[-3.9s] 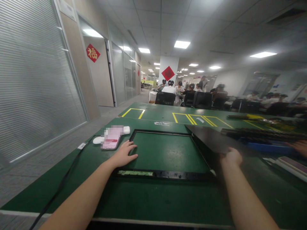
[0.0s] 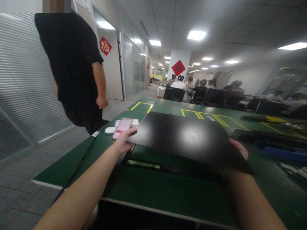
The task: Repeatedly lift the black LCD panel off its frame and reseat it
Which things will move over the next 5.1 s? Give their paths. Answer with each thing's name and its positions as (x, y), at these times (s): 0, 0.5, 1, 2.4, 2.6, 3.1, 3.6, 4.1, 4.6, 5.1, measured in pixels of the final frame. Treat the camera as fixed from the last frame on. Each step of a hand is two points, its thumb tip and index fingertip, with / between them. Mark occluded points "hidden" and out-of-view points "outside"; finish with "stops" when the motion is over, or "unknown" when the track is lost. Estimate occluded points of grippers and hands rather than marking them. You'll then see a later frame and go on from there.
black LCD panel: (181, 136) (167, 136) (166, 135) (170, 138) (170, 138) (170, 139) stops
left hand: (138, 130)/(141, 126) (130, 126)/(130, 123) (132, 127)/(135, 123) (141, 132)/(143, 126) (141, 133)/(143, 127) (141, 134)/(144, 128) (142, 134)/(145, 128) stops

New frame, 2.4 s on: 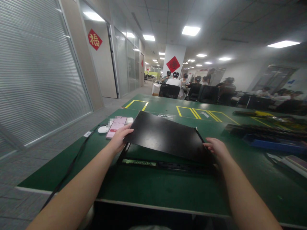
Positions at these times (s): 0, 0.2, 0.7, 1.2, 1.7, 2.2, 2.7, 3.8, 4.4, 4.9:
black LCD panel: (166, 135) (165, 135) (166, 136) (166, 136) (166, 137) (166, 137) (166, 138) (166, 140) stops
left hand: (135, 131)/(138, 124) (135, 131)/(138, 125) (136, 132)/(139, 126) (137, 133)/(140, 126) (137, 133)/(140, 128) (137, 134)/(140, 129) (137, 134)/(140, 128) (135, 137)/(136, 135) (134, 140)/(134, 140) (132, 139)/(134, 142)

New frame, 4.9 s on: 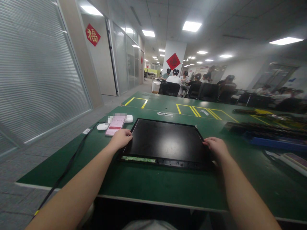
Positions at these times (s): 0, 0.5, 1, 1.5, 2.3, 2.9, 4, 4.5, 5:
left hand: (132, 137)/(133, 139) (128, 136)/(133, 137) (128, 135)/(133, 137) (135, 137)/(136, 133) (132, 155)/(141, 138) (133, 154)/(143, 140) (132, 138)/(134, 135) stops
right hand: (206, 141)/(204, 141) (206, 142)/(204, 141) (206, 141)/(204, 141) (206, 142)/(204, 141) (199, 144)/(194, 142) (199, 144)/(195, 142) (205, 143)/(202, 141) (205, 148)/(201, 144) (206, 149)/(201, 144)

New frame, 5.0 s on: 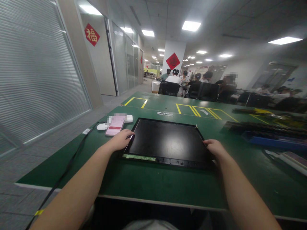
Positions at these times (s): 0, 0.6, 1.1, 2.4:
left hand: (131, 138)/(136, 135) (129, 139)/(136, 134) (128, 139)/(136, 132) (136, 136)/(133, 126)

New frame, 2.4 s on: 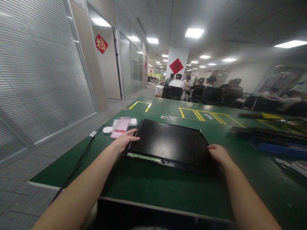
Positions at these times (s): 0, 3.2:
black LCD panel: (171, 141) (223, 135)
left hand: (140, 139)/(137, 129) (141, 144)/(144, 137)
right hand: (210, 152)/(206, 149) (248, 144)/(249, 144)

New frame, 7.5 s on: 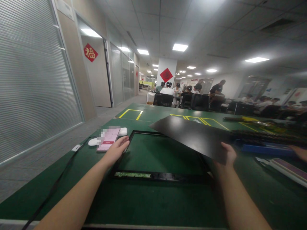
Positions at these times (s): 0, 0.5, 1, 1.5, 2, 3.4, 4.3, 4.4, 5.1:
black LCD panel: (191, 134) (172, 142) (155, 143) (155, 143) (156, 143) (159, 147) (160, 149) stops
left hand: (129, 141)/(130, 137) (128, 143)/(132, 138) (118, 137)/(121, 132) (120, 141)/(123, 133) (122, 145)/(128, 133) (130, 145)/(130, 135) (132, 147)/(132, 139) stops
right hand: (221, 144)/(219, 140) (212, 144)/(212, 143) (195, 150)/(193, 150) (199, 148)/(198, 146) (200, 148)/(198, 145) (201, 148)/(200, 147) (200, 150)/(199, 152) stops

